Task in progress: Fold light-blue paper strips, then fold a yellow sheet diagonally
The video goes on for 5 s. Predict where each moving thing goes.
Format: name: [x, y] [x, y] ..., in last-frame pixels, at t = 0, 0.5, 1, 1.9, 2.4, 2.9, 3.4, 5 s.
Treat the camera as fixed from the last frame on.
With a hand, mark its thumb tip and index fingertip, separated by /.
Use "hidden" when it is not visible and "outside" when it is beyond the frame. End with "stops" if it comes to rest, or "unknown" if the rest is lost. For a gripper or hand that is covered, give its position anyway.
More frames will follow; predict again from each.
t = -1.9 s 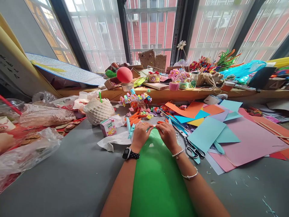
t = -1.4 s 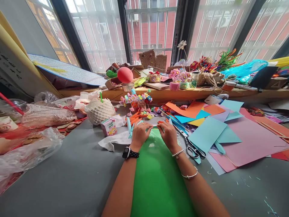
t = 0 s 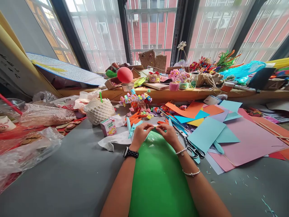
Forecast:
small light-blue paper strip: [155, 126] [152, 127] [153, 124] [154, 126] [154, 126] [154, 126] [154, 122] [152, 133]
left hand: [154, 127]/[154, 127] [144, 122]/[145, 123] [143, 121]/[143, 122] [150, 126]/[152, 127] [154, 127]/[155, 126] [150, 126]/[152, 126] [145, 123]/[146, 124] unknown
right hand: [156, 128]/[155, 129] [160, 127]/[158, 128] [164, 123]/[162, 125] [159, 127]/[157, 126] [157, 128]/[155, 128] [159, 127]/[157, 127] [164, 123]/[162, 123] [155, 128]/[156, 132]

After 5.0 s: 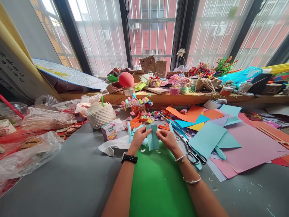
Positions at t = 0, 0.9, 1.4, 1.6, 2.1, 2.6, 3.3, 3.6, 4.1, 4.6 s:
small light-blue paper strip: [153, 137] [153, 139] [152, 138] [152, 139] [155, 142] stops
right hand: [156, 132]/[156, 137] [159, 133]/[152, 127] [159, 134]/[152, 127] [158, 132]/[154, 127] [159, 130]/[158, 131] stops

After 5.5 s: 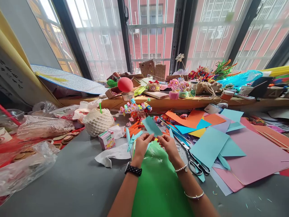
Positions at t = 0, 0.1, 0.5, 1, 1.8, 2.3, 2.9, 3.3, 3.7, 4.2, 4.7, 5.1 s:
left hand: [154, 136]/[154, 139] [154, 135]/[153, 138] [152, 135]/[151, 137] [153, 135]/[151, 134] [156, 138]/[152, 133] [156, 138]/[150, 133] [157, 141]/[151, 135] [155, 138]/[150, 134] [155, 138]/[150, 134] [156, 139]/[146, 135] stops
right hand: [158, 136]/[160, 141] [157, 137]/[159, 142] [158, 140]/[157, 134] [159, 139]/[156, 138] [158, 136]/[158, 138] [158, 135]/[160, 132] [157, 139]/[158, 142] [157, 140]/[156, 143] [156, 140]/[158, 144] stops

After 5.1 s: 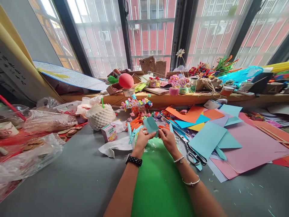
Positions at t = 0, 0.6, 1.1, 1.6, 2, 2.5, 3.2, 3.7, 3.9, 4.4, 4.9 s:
small light-blue paper strip: [150, 125] [150, 125] [149, 125] [156, 130] [155, 135] [156, 137] [155, 139] [157, 140] stops
left hand: [157, 132]/[149, 129] [157, 133]/[149, 129] [156, 132]/[148, 129] [160, 138]/[154, 131] [157, 132]/[156, 132] [156, 131]/[152, 136] [155, 130]/[155, 131] [158, 133]/[158, 135] [159, 134]/[158, 137] [159, 135]/[158, 138] [158, 134]/[155, 139]
right hand: [158, 130]/[158, 135] [158, 130]/[159, 136] [155, 134]/[157, 138] [162, 127]/[162, 129] [158, 131]/[159, 132] [161, 130]/[156, 127] [158, 132]/[154, 128] [159, 131]/[158, 132] [159, 130]/[158, 132] [160, 130]/[160, 133] [158, 131]/[160, 137]

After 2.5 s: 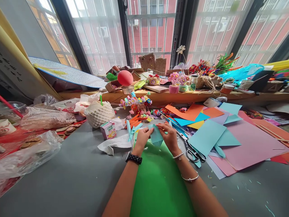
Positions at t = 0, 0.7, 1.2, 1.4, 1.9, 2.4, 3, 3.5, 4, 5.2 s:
small light-blue paper strip: [156, 134] [154, 137] [156, 138] [156, 138] [155, 139] [155, 139] [155, 137] [154, 120] [151, 121] [155, 122]
left hand: [155, 129]/[152, 134] [155, 128]/[154, 128] [157, 131]/[157, 133] [158, 132]/[157, 135] [158, 133]/[158, 136] [157, 132]/[154, 137] [157, 132]/[156, 133] [157, 129]/[156, 131] [151, 126]/[151, 127] [157, 131]/[151, 125]
right hand: [160, 128]/[156, 125] [158, 129]/[153, 126] [159, 128]/[157, 130] [159, 128]/[158, 130] [159, 127]/[160, 131] [157, 129]/[160, 135] [160, 127]/[160, 130] [161, 126]/[162, 128] [160, 130]/[158, 122] [158, 129]/[158, 130]

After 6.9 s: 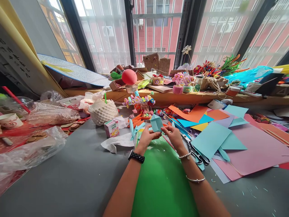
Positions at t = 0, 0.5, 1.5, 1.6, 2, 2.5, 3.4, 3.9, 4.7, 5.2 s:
small light-blue paper strip: [156, 124] [155, 123] [152, 122] [152, 122] [153, 122] [153, 123] [154, 124] [152, 129] [157, 132] [157, 131]
left hand: [162, 133]/[156, 126] [160, 130]/[155, 126] [157, 128]/[151, 126] [157, 128]/[150, 125] [158, 129]/[152, 126] [158, 130]/[152, 126] [158, 130]/[153, 127] [150, 124]/[150, 124] [153, 130]/[153, 127] [152, 131]/[153, 128]
right hand: [162, 128]/[162, 131] [161, 129]/[161, 132] [157, 131]/[157, 134] [157, 130]/[158, 134] [158, 131]/[161, 134] [158, 130]/[160, 134] [163, 127]/[161, 133] [159, 133]/[160, 137] [163, 132]/[159, 128] [166, 132]/[160, 128]

